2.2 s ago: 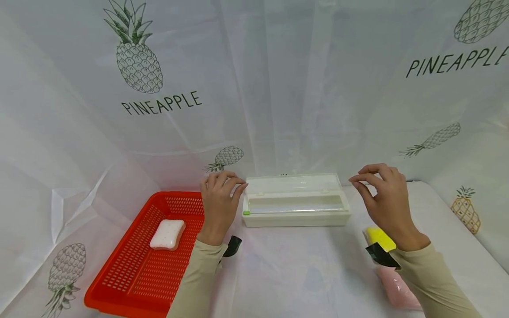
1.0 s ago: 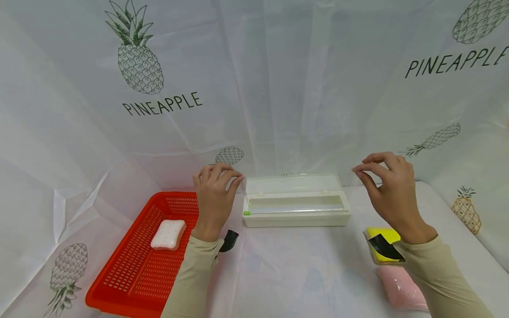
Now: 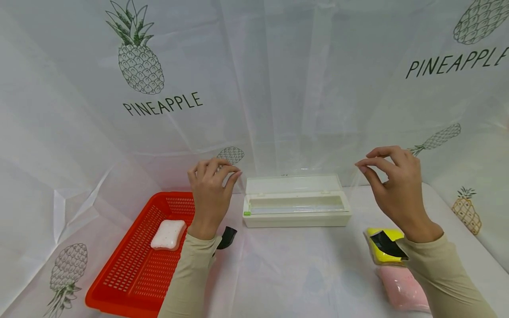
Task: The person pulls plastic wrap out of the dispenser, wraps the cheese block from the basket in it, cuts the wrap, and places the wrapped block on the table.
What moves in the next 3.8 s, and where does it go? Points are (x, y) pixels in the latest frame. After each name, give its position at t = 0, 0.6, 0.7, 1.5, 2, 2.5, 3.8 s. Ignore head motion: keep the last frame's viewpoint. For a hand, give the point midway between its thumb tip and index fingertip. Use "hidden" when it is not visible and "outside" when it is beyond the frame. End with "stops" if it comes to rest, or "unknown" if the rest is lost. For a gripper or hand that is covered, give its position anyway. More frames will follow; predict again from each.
clear plastic wrap sheet: (298, 185) (299, 184) (299, 183) (300, 181) (300, 178) (299, 177) (301, 237)
left hand: (239, 171) (237, 169) (237, 168) (235, 163) (233, 160) (231, 158) (236, 268)
right hand: (366, 168) (371, 164) (372, 163) (375, 156) (378, 152) (380, 147) (390, 266)

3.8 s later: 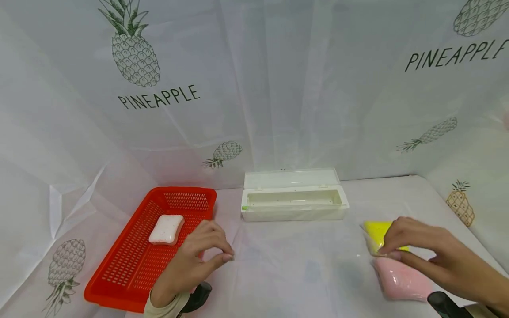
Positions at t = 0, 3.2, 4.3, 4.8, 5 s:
clear plastic wrap sheet: (301, 231) (294, 269) hidden (299, 269) (300, 267)
white square cheese block: (166, 229) (174, 223) (236, 227) (282, 257) (297, 269)
left hand: (235, 262) (172, 225) (235, 226) (285, 257) (300, 269)
right hand: (389, 258) outside unknown

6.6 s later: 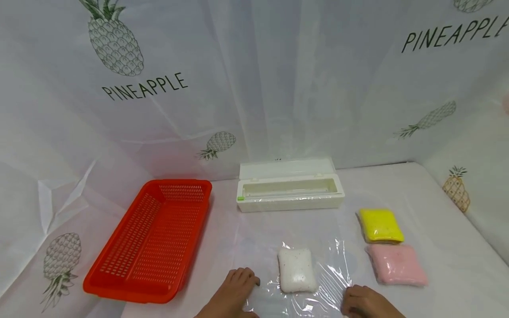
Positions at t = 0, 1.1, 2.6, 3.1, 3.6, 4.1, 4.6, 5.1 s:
clear plastic wrap sheet: (293, 261) (295, 248) (288, 237) (289, 236) (287, 228) (290, 223) (284, 221) (281, 218)
white square cheese block: (297, 269) (297, 269) (293, 266) (295, 267) (289, 247) (291, 236) (285, 225) (283, 221)
left hand: (262, 308) (255, 280) (284, 287) (292, 276) (288, 247) (290, 233) (288, 231) (284, 223)
right hand: outside (341, 279) (300, 280) (302, 269) (296, 259) (297, 234) (291, 228) (289, 227)

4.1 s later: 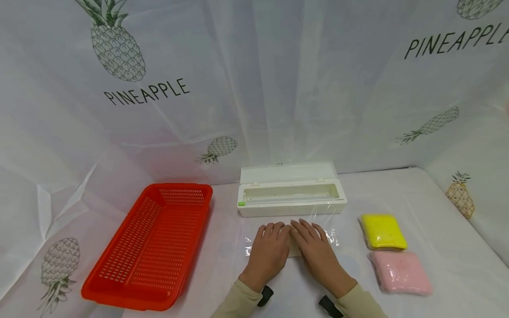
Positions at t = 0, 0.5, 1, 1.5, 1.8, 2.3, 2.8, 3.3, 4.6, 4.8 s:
clear plastic wrap sheet: (292, 233) (286, 229) (283, 227) stops
white square cheese block: (292, 243) (286, 232) (284, 228) stops
small green cutter slider: (242, 203) (242, 203) (242, 203) (242, 203) (242, 203) (242, 203) (242, 203) (240, 204) (254, 203) (256, 203)
left hand: (291, 239) (289, 237) (284, 228) (245, 205) stops
right hand: (298, 240) (291, 234) (290, 232) (289, 233) (289, 233) (282, 231) (255, 218) (241, 206) (255, 205) (257, 205)

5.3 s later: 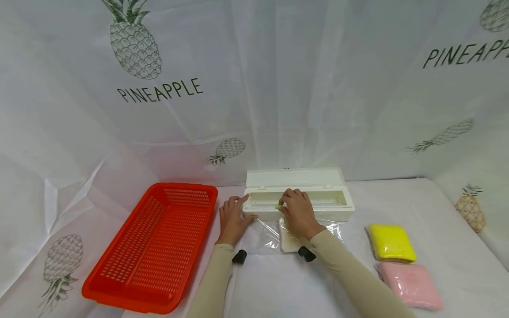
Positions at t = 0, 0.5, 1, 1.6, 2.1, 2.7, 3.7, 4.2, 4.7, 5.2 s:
clear plastic wrap sheet: (291, 236) (291, 236) (291, 236) (291, 236) (291, 236) (291, 236) (291, 236) (305, 230) (305, 232) (307, 238)
white square cheese block: (292, 236) (292, 236) (292, 236) (292, 236) (292, 236) (292, 236) (292, 236) (303, 231) (303, 233) (305, 241)
small green cutter slider: (279, 207) (296, 207) (302, 206) (323, 206) (329, 206) (343, 206) hidden hidden (347, 204) (347, 204)
left hand: (253, 207) (253, 208) (253, 207) (253, 207) (253, 208) (253, 208) (253, 208) (263, 223) (257, 232) (255, 240)
right hand: (281, 209) (299, 211) (305, 210) (329, 211) (334, 211) (349, 210) (336, 213) (335, 215) (340, 228) (340, 240)

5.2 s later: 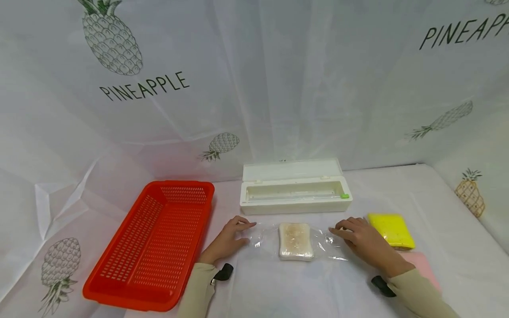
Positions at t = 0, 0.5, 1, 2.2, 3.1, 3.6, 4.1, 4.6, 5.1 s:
white square cheese block: (296, 241) (294, 242) (294, 249) stops
left hand: (253, 235) (289, 235) (294, 243) (300, 278) (292, 253) (291, 256) (295, 267) (294, 269) (299, 266)
right hand: (338, 233) (301, 234) (302, 249) (312, 275) (307, 252) (302, 268) (306, 262) (304, 265) (300, 263)

